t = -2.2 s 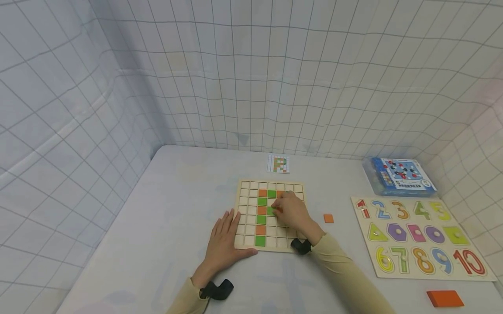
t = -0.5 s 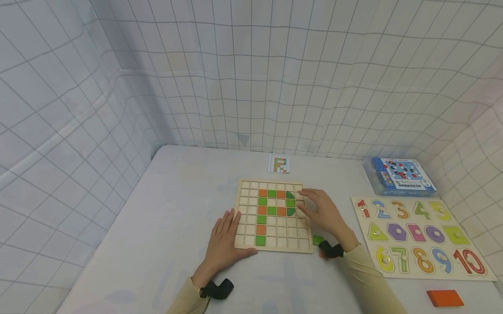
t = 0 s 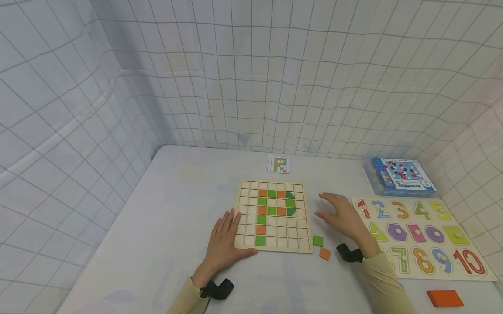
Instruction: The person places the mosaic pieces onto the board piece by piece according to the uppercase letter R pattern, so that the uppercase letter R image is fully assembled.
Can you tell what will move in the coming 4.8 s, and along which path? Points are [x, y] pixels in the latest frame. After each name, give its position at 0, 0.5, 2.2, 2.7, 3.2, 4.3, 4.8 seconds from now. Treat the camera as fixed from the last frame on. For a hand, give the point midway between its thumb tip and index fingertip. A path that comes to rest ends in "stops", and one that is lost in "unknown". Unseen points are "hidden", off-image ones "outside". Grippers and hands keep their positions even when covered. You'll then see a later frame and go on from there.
orange square tile: [329, 218] [329, 218] [324, 223] [299, 212] [275, 215] [273, 220] [272, 220]
right hand: [309, 204] [314, 215] [314, 225] [287, 214] [267, 216] [264, 219] [265, 220]

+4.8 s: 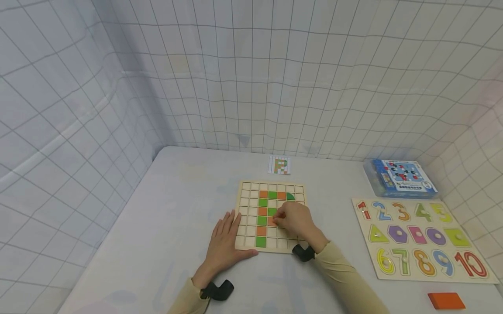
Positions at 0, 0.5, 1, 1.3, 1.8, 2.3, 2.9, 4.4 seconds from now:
right hand: [265, 221] [265, 222] [270, 220] [281, 216] [299, 216] [307, 223] [309, 234] [311, 242]

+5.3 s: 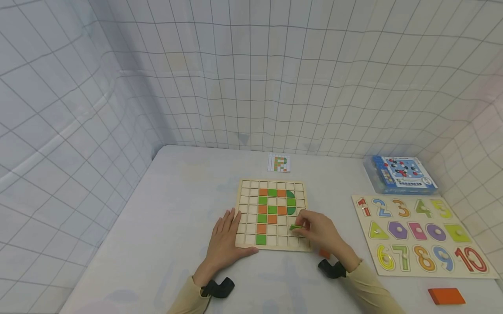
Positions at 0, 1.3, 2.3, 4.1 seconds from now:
green square tile: [296, 228] [282, 229] stops
right hand: [287, 230] [274, 231] [275, 233] [311, 250]

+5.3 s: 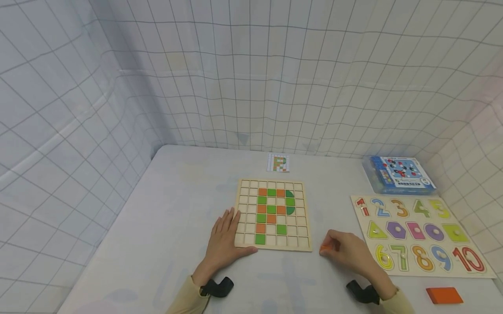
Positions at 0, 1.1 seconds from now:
orange square tile: [325, 249] [294, 237]
right hand: [313, 250] [283, 240]

